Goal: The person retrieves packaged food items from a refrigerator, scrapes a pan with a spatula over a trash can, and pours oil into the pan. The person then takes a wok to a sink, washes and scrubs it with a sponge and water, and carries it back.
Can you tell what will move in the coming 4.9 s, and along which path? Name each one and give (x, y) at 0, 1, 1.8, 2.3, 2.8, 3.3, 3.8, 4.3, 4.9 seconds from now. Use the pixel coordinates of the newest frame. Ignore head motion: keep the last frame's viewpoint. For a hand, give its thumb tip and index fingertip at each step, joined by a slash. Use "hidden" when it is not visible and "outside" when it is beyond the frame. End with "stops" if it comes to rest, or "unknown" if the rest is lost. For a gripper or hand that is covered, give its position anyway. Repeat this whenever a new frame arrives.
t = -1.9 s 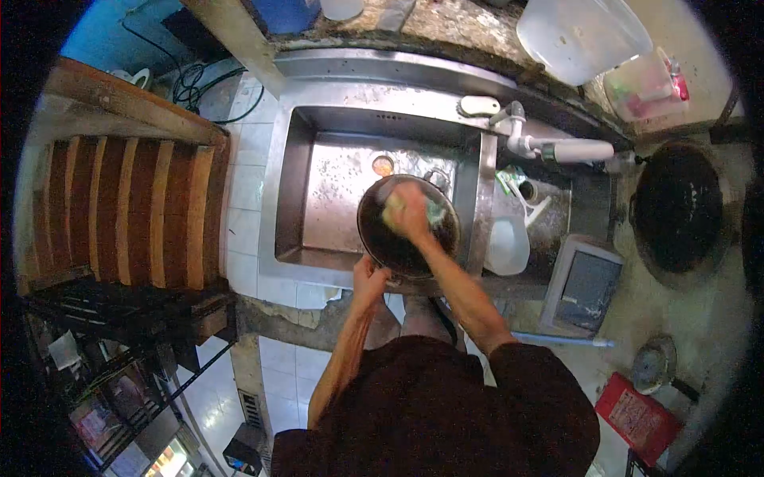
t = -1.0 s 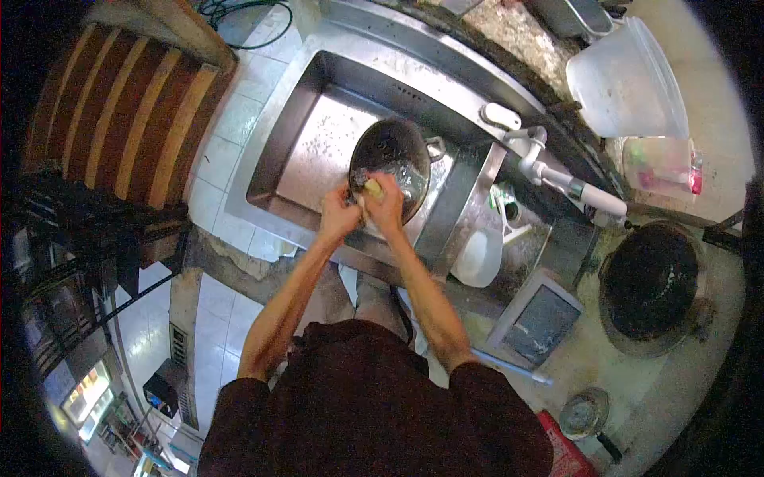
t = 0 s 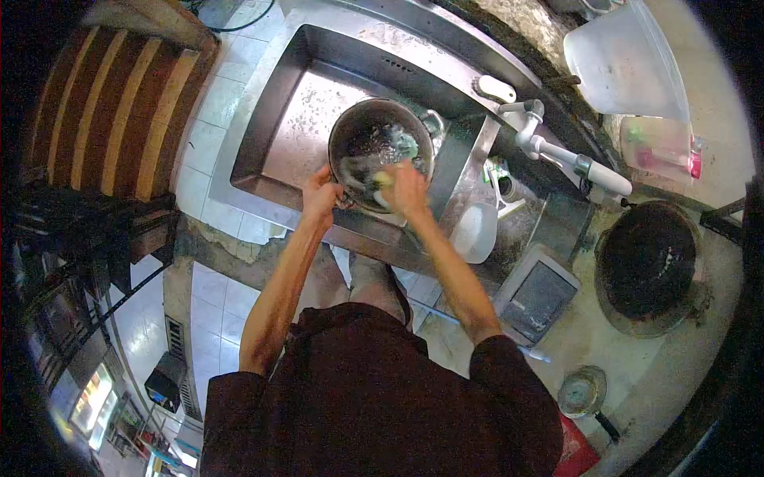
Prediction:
small black two-handled wok: (381, 155) (381, 184) (372, 192) (376, 176) (380, 191) (391, 173) (366, 166) (383, 166) (382, 173)
yellow sponge with scourer: (382, 179) (399, 180) (370, 176) (353, 188) (385, 162) (356, 181) (391, 161) (353, 164) (393, 146)
left hand: (344, 192)/(352, 167) (352, 214)/(357, 189) (351, 226)/(353, 204) (347, 216)/(351, 194) (354, 229)/(357, 204) (349, 214)/(357, 190) (333, 209)/(340, 176) (345, 213)/(346, 184) (342, 218)/(348, 192)
right hand: (384, 182)/(385, 170) (397, 190)/(397, 172) (376, 181)/(376, 164) (361, 192)/(362, 170) (384, 167)/(389, 150) (363, 181)/(362, 161) (395, 168)/(392, 147) (364, 167)/(362, 138) (391, 161)/(393, 138)

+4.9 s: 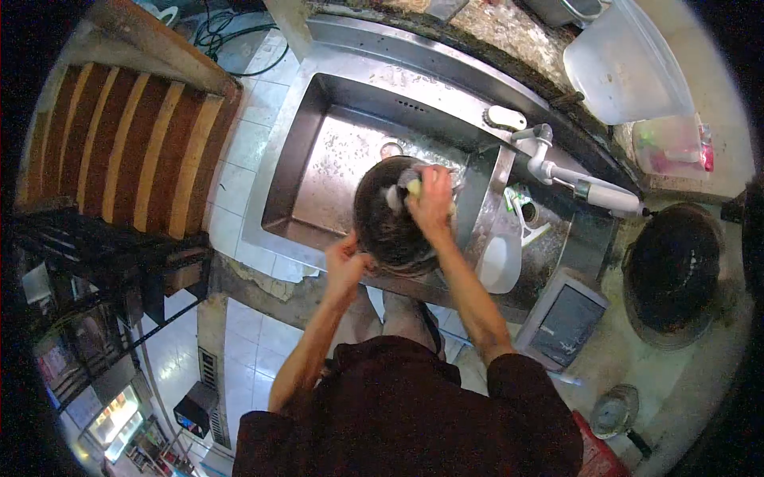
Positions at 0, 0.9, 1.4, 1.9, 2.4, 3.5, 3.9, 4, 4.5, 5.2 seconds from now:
small black two-handled wok: (401, 215) (396, 229) (382, 233) (370, 225) (375, 210) (363, 197) (370, 207) (370, 220) (376, 232) (415, 199)
yellow sponge with scourer: (411, 187) (422, 192) (398, 181) (373, 196) (385, 179) (358, 209) (365, 238) (397, 202) (417, 163) (492, 264)
white faucet lever: (525, 134) (525, 134) (525, 134) (525, 134) (525, 134) (525, 134) (525, 134) (525, 134) (525, 134) (549, 180)
left hand: (366, 259)/(371, 233) (364, 270)/(366, 251) (365, 262)/(367, 256) (355, 244)/(352, 247) (357, 235)/(353, 231) (341, 256)/(337, 233) (335, 255)/(336, 227) (337, 259)/(339, 234) (337, 274)/(336, 253) (370, 238)/(373, 216)
right hand: (410, 202)/(410, 180) (419, 207)/(423, 184) (371, 195)/(377, 176) (357, 200)/(356, 182) (376, 187)/(379, 170) (347, 215)/(347, 195) (371, 236)/(360, 218) (392, 214)/(385, 196) (421, 175)/(423, 155) (558, 196)/(570, 183)

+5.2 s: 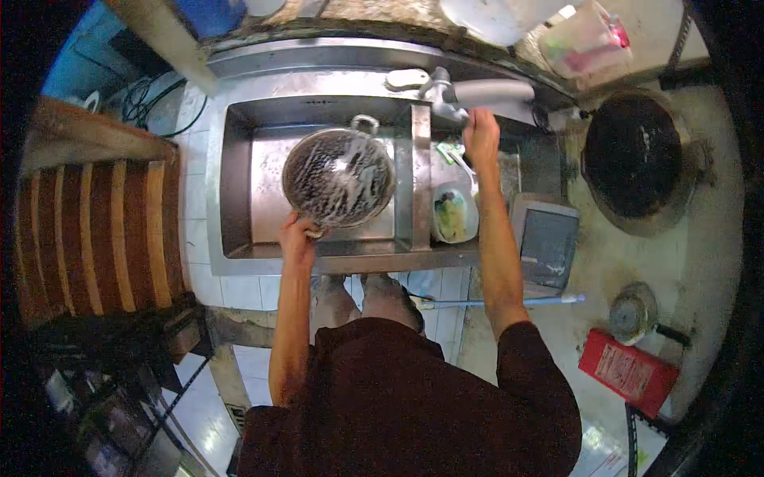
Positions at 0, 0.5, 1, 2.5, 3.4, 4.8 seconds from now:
small black two-handled wok: (339, 178) (315, 151) (280, 167) (340, 153) (361, 145) (311, 176)
left hand: (311, 226)/(308, 206) (316, 199)/(306, 185) (298, 205)/(286, 198) (331, 210)/(327, 190) (341, 202)/(340, 182) (287, 222)/(283, 200)
right hand: (472, 123)/(478, 107) (342, 128)/(343, 127) (327, 155)/(322, 156) (335, 152)/(331, 159) (324, 164)/(322, 161) (325, 140)/(317, 133)

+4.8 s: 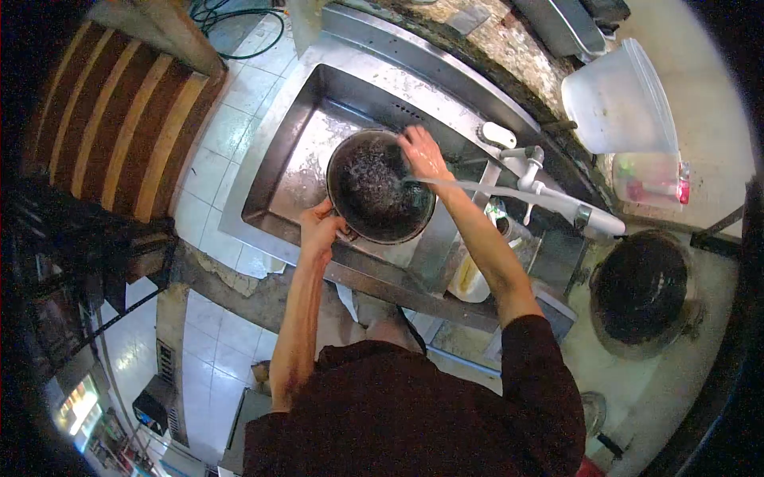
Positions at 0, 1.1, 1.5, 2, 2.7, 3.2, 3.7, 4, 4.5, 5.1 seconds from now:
small black two-handled wok: (381, 187) (415, 183) (414, 169) (424, 183) (422, 203) (382, 191) (393, 210) (437, 241) (259, 299) (132, 400)
left hand: (340, 224)/(345, 199) (478, 174)/(470, 148) (453, 194)/(448, 169) (456, 175)/(431, 144) (386, 172)/(382, 161) (323, 187)/(317, 173) (340, 242)/(338, 216) (425, 333)/(448, 314) (250, 355)/(240, 354) (156, 424)/(150, 424)
right hand: (406, 156)/(402, 146) (464, 191)/(459, 174) (457, 174)/(452, 166) (426, 201)/(421, 187) (414, 189)/(405, 188) (534, 198)/(536, 198) (462, 210)/(446, 205) (433, 201)/(416, 184) (246, 224)/(265, 184) (119, 377)/(114, 368)

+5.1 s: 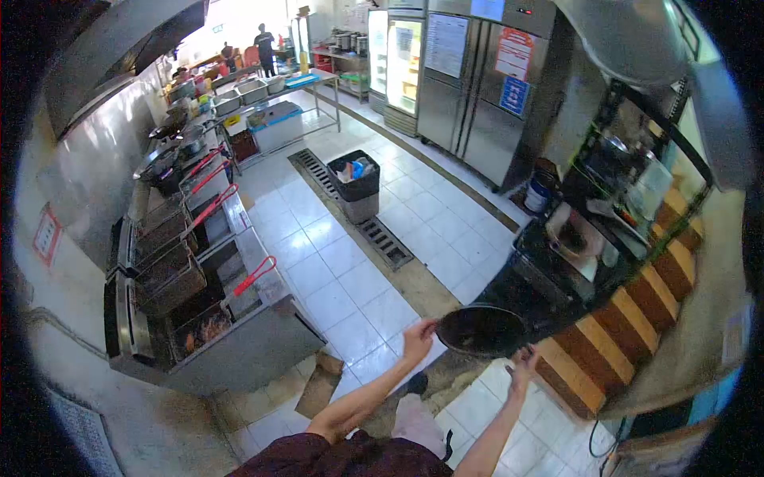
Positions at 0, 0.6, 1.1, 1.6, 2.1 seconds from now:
small black two-handled wok: (482, 332) (385, 166) (407, 129) (365, 101) (334, 90)
left hand: (430, 329)/(436, 321) (356, 178)/(361, 165) (388, 119)/(385, 123) (360, 101)/(361, 106) (332, 91)/(334, 92)
right hand: (519, 351)/(527, 346) (414, 173)/(415, 170) (433, 136)/(435, 138) (411, 113)/(412, 118) (425, 123)/(427, 127)

